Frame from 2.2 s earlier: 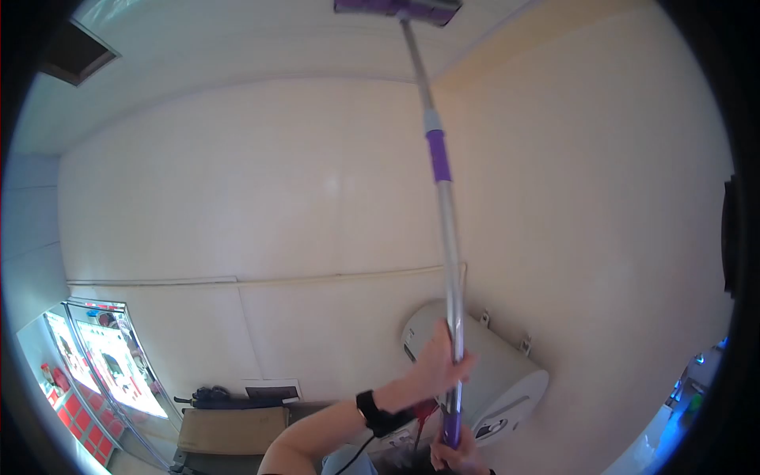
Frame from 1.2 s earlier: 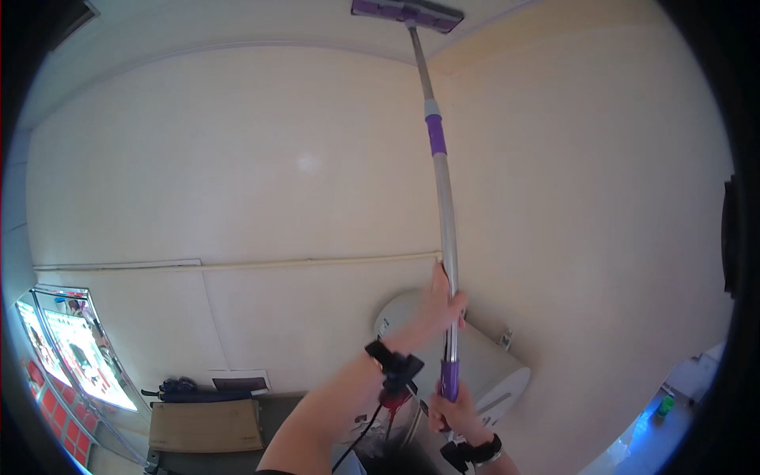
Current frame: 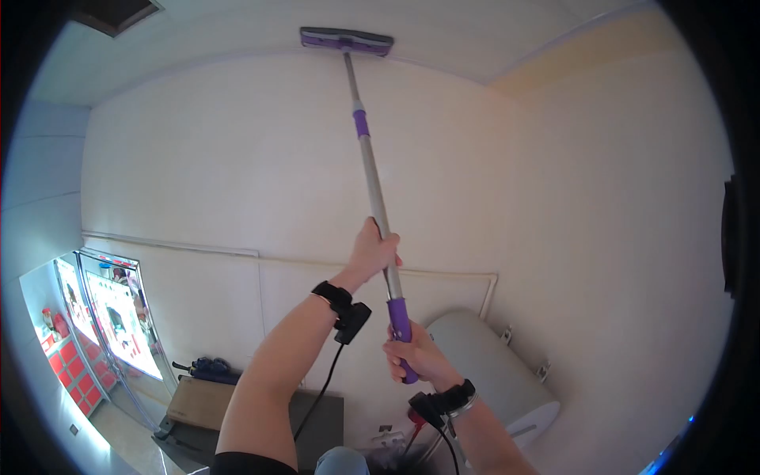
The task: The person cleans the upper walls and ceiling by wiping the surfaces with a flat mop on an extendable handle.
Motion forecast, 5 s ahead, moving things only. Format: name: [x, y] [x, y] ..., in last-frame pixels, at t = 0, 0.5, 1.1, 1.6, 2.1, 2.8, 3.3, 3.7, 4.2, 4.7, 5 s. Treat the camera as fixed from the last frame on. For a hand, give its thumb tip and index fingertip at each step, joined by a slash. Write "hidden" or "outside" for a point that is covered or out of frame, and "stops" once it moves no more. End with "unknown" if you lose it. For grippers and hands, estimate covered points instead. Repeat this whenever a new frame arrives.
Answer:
purple flat mop with extendable metal handle: [365, 142] [322, 129] [410, 134] [473, 152] [393, 136] [255, 116] [266, 107] [263, 97] [227, 101] [213, 96] [215, 83]
left hand: [396, 236]/[386, 233] [348, 198]/[339, 199] [440, 204]/[429, 203] [484, 215]/[474, 215] [425, 202]/[415, 205] [299, 186]/[287, 188] [310, 173]/[300, 173] [334, 221]/[315, 207] [289, 173]/[278, 173] [267, 155]/[258, 177] [266, 148]/[256, 160]
right hand: [387, 347]/[397, 339] [357, 308]/[368, 301] [440, 324]/[445, 319] [452, 322]/[460, 319] [417, 330]/[426, 319] [281, 257]/[290, 253] [293, 290]/[300, 278] [362, 443]/[362, 408] [332, 429]/[330, 384] [253, 251]/[256, 235] [257, 236]/[267, 225]

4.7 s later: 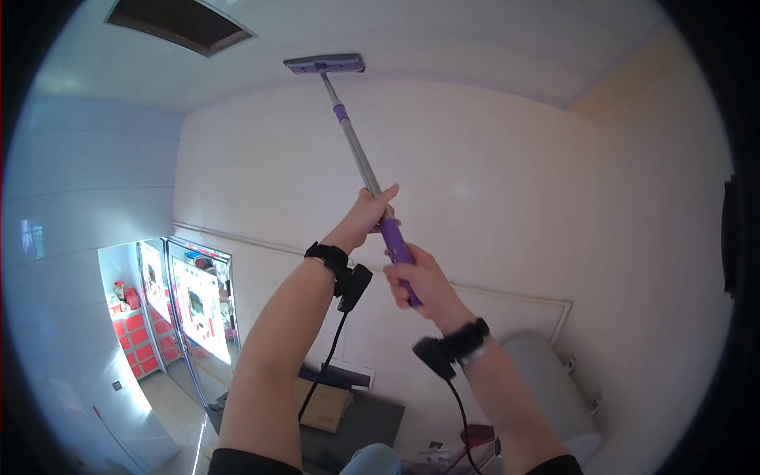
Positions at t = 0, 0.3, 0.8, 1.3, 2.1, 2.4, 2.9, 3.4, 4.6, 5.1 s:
purple flat mop with extendable metal handle: [347, 126] [351, 115] [372, 129] [305, 127] [350, 114] [418, 145] [347, 143] [338, 134] [370, 146] [342, 133]
left hand: [397, 185]/[385, 202] [397, 178]/[385, 187] [446, 244]/[427, 228] [349, 170]/[343, 191] [415, 190]/[404, 193] [489, 257]/[467, 242] [419, 241]/[397, 239] [378, 200]/[370, 201] [431, 236]/[418, 231] [384, 190]/[379, 194]
right hand: [387, 271]/[388, 257] [397, 261]/[403, 251] [469, 458]/[465, 418] [381, 342]/[383, 319] [438, 311]/[430, 289] [484, 439]/[481, 401] [405, 310]/[405, 292] [367, 236]/[370, 231] [422, 286]/[421, 270] [379, 225]/[379, 219]

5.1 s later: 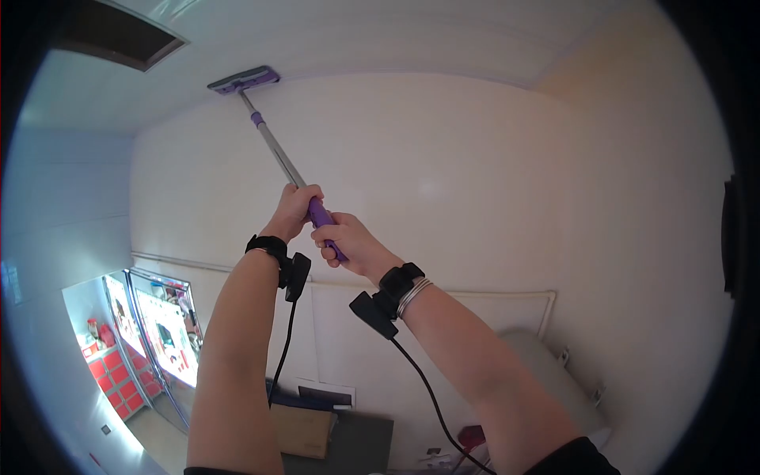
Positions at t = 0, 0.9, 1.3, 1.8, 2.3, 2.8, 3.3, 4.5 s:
purple flat mop with extendable metal handle: [262, 128] [459, 146] [542, 164] [526, 151] [518, 145] [529, 147] [534, 154] [521, 162]
left hand: [321, 190]/[316, 196] [536, 297]/[517, 270] [562, 309]/[553, 283] [566, 308]/[554, 290] [579, 306]/[564, 289] [595, 319]/[582, 298] [588, 304]/[578, 289] [567, 306]/[554, 302]
right hand: [315, 233]/[315, 226] [526, 376]/[524, 358] [522, 377]/[529, 366] [525, 401]/[534, 377] [544, 458]/[554, 426] outside/[567, 453] [585, 449]/[585, 426] [497, 453]/[509, 434]

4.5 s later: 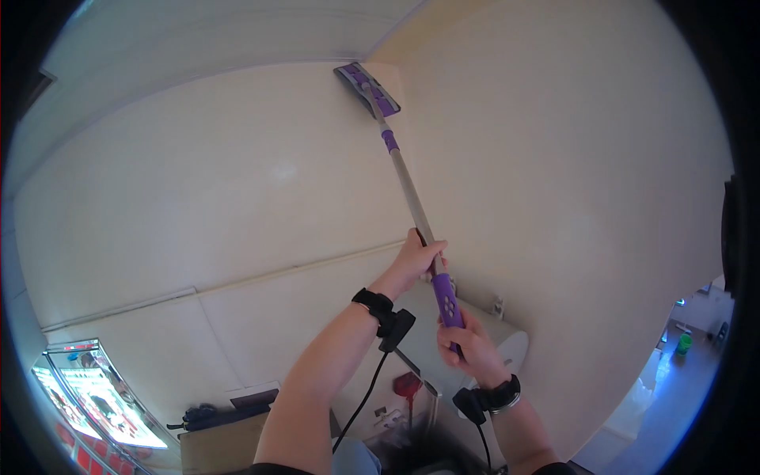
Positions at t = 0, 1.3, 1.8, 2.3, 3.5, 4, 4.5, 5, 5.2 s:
purple flat mop with extendable metal handle: [395, 156] [394, 150] [371, 154] [380, 162] [397, 172] [307, 145] [193, 122] [146, 17] [143, 12]
left hand: [445, 239]/[435, 239] [428, 239]/[419, 234] [437, 240]/[428, 230] [427, 226]/[421, 224] [468, 278]/[462, 282] unknown
right hand: [443, 335]/[443, 323] [424, 312]/[427, 301] [450, 316]/[445, 301] [431, 305]/[436, 296] [486, 418]/[490, 388] unknown

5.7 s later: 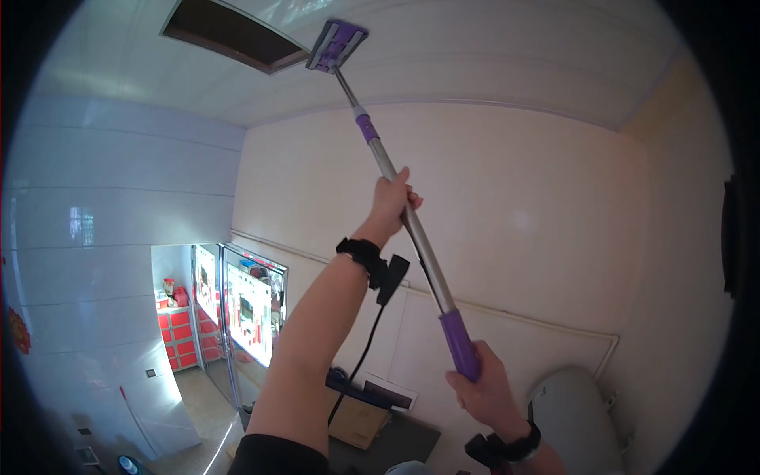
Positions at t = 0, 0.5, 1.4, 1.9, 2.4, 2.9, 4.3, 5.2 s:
purple flat mop with extendable metal handle: [374, 144] [368, 141] [386, 168] [369, 145] [461, 174] [433, 167] [463, 197] [443, 207]
left hand: [407, 167]/[403, 181] [414, 219]/[399, 219] [442, 311]/[424, 295] [414, 208]/[399, 204] [522, 374]/[505, 331] [473, 249]/[462, 240] [492, 327]/[484, 310] [502, 313]/[488, 297]
right hand: [449, 376]/[459, 361] [409, 281]/[415, 275] [424, 383]/[432, 370] [415, 265]/[419, 263] [491, 467]/[494, 433] [467, 330]/[467, 319] [474, 377]/[476, 360] [495, 374]/[488, 360]

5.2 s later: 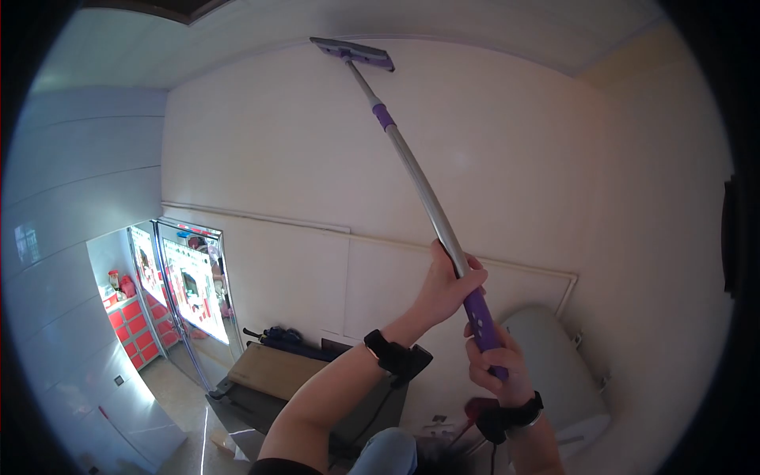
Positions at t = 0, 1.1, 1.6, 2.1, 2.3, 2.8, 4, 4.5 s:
purple flat mop with extendable metal handle: [392, 131] [394, 138] [378, 132] [332, 104] [330, 102] [330, 116] [348, 117] [342, 126]
left hand: [482, 270]/[459, 248] [469, 249]/[452, 224] [450, 215]/[443, 202] [431, 172]/[430, 184] [416, 181]/[397, 181] [414, 191]/[408, 198] [370, 192]/[361, 190] [356, 189]/[349, 189]
right hand: [487, 355]/[472, 334] [478, 337]/[456, 319] [452, 304]/[449, 285] [412, 194]/[410, 194] [399, 203]/[404, 192] [407, 239]/[416, 213] [510, 357]/[514, 347] [510, 352]/[510, 343]

